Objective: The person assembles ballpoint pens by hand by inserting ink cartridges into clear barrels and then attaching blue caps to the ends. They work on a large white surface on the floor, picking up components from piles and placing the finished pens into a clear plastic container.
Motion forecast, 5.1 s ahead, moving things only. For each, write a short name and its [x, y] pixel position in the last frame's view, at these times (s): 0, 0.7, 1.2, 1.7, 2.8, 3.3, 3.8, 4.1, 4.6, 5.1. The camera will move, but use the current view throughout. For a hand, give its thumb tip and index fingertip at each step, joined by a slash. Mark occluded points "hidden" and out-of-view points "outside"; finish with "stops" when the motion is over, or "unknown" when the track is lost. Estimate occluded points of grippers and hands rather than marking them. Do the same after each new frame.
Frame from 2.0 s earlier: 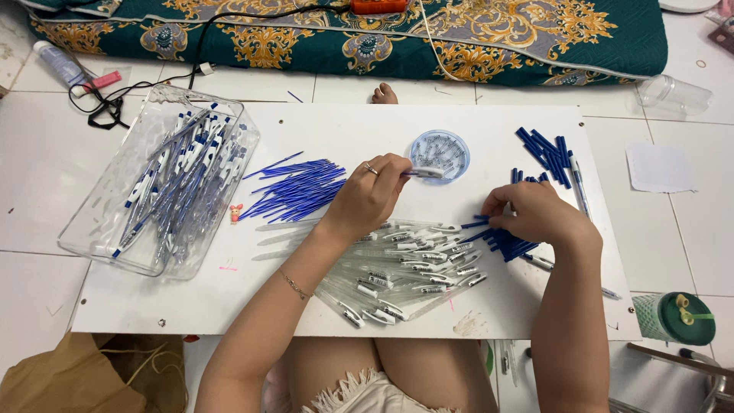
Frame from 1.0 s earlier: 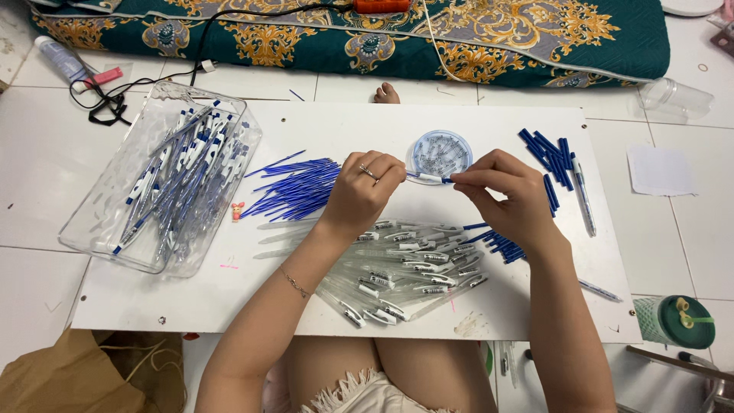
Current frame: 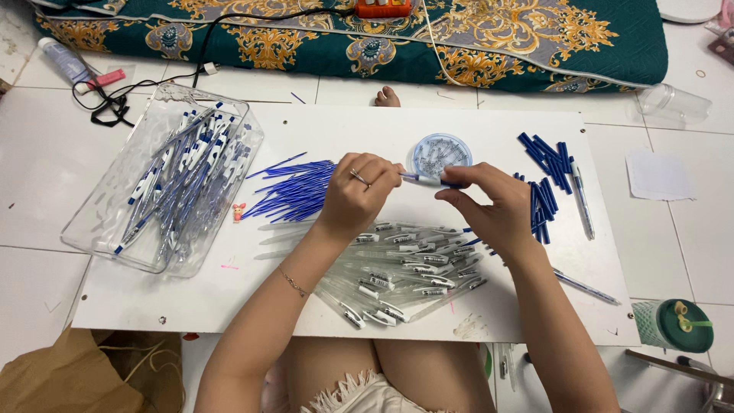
clear pen barrel with white clip: [411, 177] [411, 177] [410, 176] [220, 88] hidden hidden hidden hidden hidden hidden
blue pen cap: [450, 184] [446, 182] [446, 183] [244, 65] hidden hidden hidden hidden hidden hidden
blue ink cartridge: hidden hidden hidden hidden hidden hidden [367, 171] [377, 171] [416, 194] [414, 190]
left hand: [404, 164]/[395, 183] [404, 162]/[396, 184] [406, 165]/[398, 181] [213, 118]/[211, 103] [349, 184]/[342, 188] [354, 182]/[347, 185] [367, 173]/[359, 172] [376, 173]/[369, 173] [425, 208]/[421, 197] [421, 199]/[417, 194]
right hand: [441, 186]/[442, 171] [447, 176]/[447, 181] [449, 174]/[446, 181] [463, 166]/[455, 163] [443, 187]/[438, 180] [443, 190]/[442, 183] [453, 175]/[446, 169] [447, 171]/[442, 166] [425, 197]/[428, 179] [422, 191]/[424, 172]

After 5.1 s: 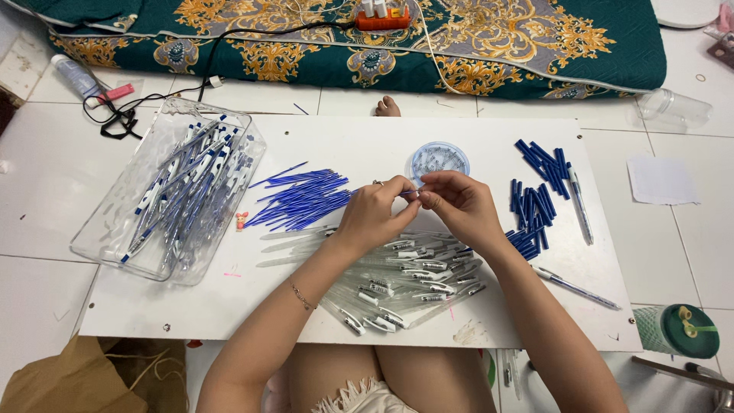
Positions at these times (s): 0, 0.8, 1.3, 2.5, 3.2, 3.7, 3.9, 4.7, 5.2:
blue ink cartridge: [411, 195] [405, 208] [407, 207] [402, 184] [401, 178] [406, 182] [409, 183] hidden hidden
clear pen barrel with white clip: hidden hidden hidden hidden [448, 213] [458, 178] [429, 189] [452, 182] [428, 177]
left hand: [417, 203]/[414, 199] [407, 213]/[403, 207] [410, 214]/[401, 209] [392, 193]/[401, 186] [396, 183]/[395, 182] [403, 185]/[400, 186] [404, 186]/[400, 187] [427, 213]/[431, 191] [417, 188]/[421, 179]
right hand: [419, 195]/[421, 177] [437, 204]/[434, 180] [425, 206]/[419, 188] [450, 240]/[451, 231] [472, 210]/[467, 200] [458, 179]/[453, 163] [436, 188]/[428, 179] [449, 184]/[452, 180] [476, 237]/[471, 228]

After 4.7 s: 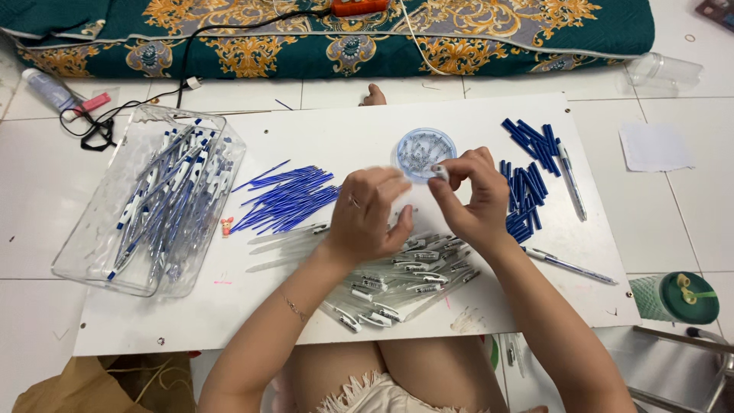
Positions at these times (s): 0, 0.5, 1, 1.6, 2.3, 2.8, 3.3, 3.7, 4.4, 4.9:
clear pen barrel with white clip: [434, 173] [409, 170] [407, 169] [410, 178] [406, 173] [406, 176] [344, 131] hidden hidden hidden
blue pen cap: hidden hidden [450, 192] [442, 176] [439, 173] [434, 177] hidden hidden hidden hidden
left hand: [410, 208]/[411, 185] [398, 183]/[402, 172] [387, 178]/[399, 169] [374, 183]/[402, 170] [370, 174]/[396, 166] [368, 175]/[395, 169] [305, 149]/[328, 136] [178, 171]/[170, 167] [326, 194]/[327, 186] [335, 182]/[335, 174]
right hand: [430, 176]/[433, 171] [464, 226]/[459, 218] [459, 202]/[454, 196] [446, 175]/[441, 173] [448, 169]/[442, 165] [433, 169]/[428, 171] [447, 159]/[438, 148] [456, 164]/[454, 157] [415, 208]/[416, 205] [417, 190]/[411, 189]

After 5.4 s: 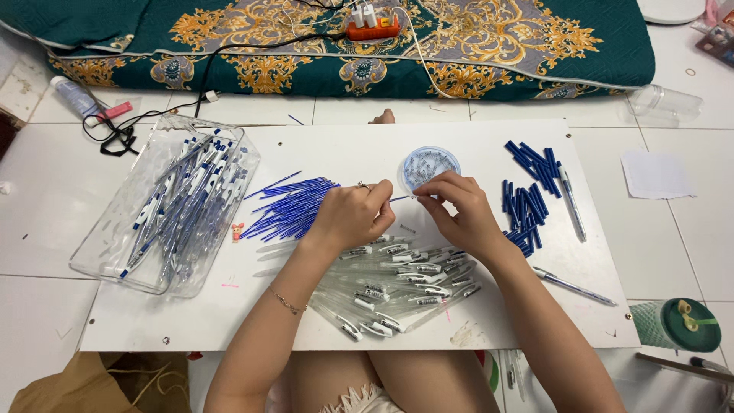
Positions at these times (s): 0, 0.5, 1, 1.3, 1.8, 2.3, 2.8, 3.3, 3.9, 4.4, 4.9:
blue ink cartridge: [397, 198] [399, 206] [385, 175] [392, 177] [396, 186] [390, 194] hidden hidden hidden hidden hidden
clear pen barrel with white clip: hidden hidden hidden hidden [458, 168] [427, 182] [377, 174] [377, 180] [380, 182] [382, 185] [404, 197]
blue pen cap: hidden hidden hidden hidden hidden hidden hidden [468, 248] [467, 236] [456, 182] [445, 195]
left hand: [382, 205]/[380, 202] [392, 208]/[389, 207] [375, 185]/[371, 184] [380, 185]/[376, 186] [384, 191]/[378, 193] [387, 201]/[391, 186] [376, 183]/[388, 165] [386, 178]/[383, 165] [391, 184]/[388, 175] [400, 187]/[393, 177] [401, 198]/[403, 192]
right hand: [421, 195]/[415, 194] [411, 207]/[405, 203] [414, 247]/[409, 239] [419, 231]/[415, 228] [516, 156]/[510, 151] [472, 170]/[465, 163] [458, 235]/[452, 230] [482, 246]/[478, 239] [477, 240]/[474, 232] [464, 186]/[458, 182] [440, 191]/[437, 188]

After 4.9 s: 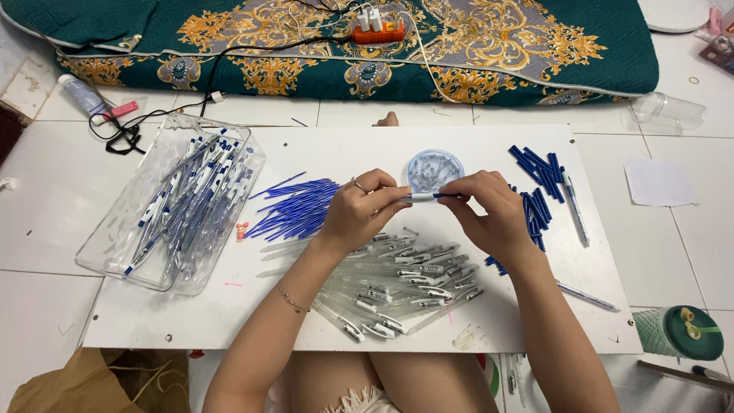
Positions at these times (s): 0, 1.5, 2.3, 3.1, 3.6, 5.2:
blue ink cartridge: hidden hidden [346, 197] [401, 210] hidden [397, 186]
small metal spring: [411, 231] [404, 227] [418, 211] [408, 209] hidden hidden
left hand: [405, 198]/[407, 193] [202, 159]/[186, 167] [337, 196]/[334, 200] [400, 213]/[394, 210] [401, 230]/[421, 212] unknown
right hand: [444, 193]/[441, 190] [411, 229]/[408, 225] [427, 215]/[424, 212] [417, 207]/[414, 207] [411, 218]/[410, 219] [428, 184]/[426, 185]

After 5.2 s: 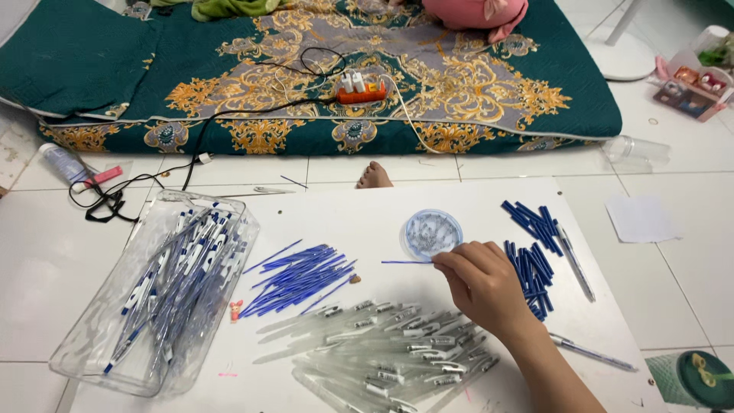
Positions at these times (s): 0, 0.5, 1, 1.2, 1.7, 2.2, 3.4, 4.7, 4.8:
blue ink cartridge: [407, 262] [404, 264] [413, 319] [410, 324] [417, 267] [398, 254] [415, 278] hidden hidden
clear pen barrel with white clip: hidden hidden hidden hidden hidden [415, 329] [485, 262] [422, 288] [420, 284]
right hand: [438, 259]/[436, 260] [434, 263]/[432, 265] [434, 300]/[433, 300] [429, 303]/[425, 309] [452, 282]/[458, 261] [420, 341]/[419, 322] [469, 267]/[449, 270] [512, 270]/[520, 269] [512, 265]/[518, 266]

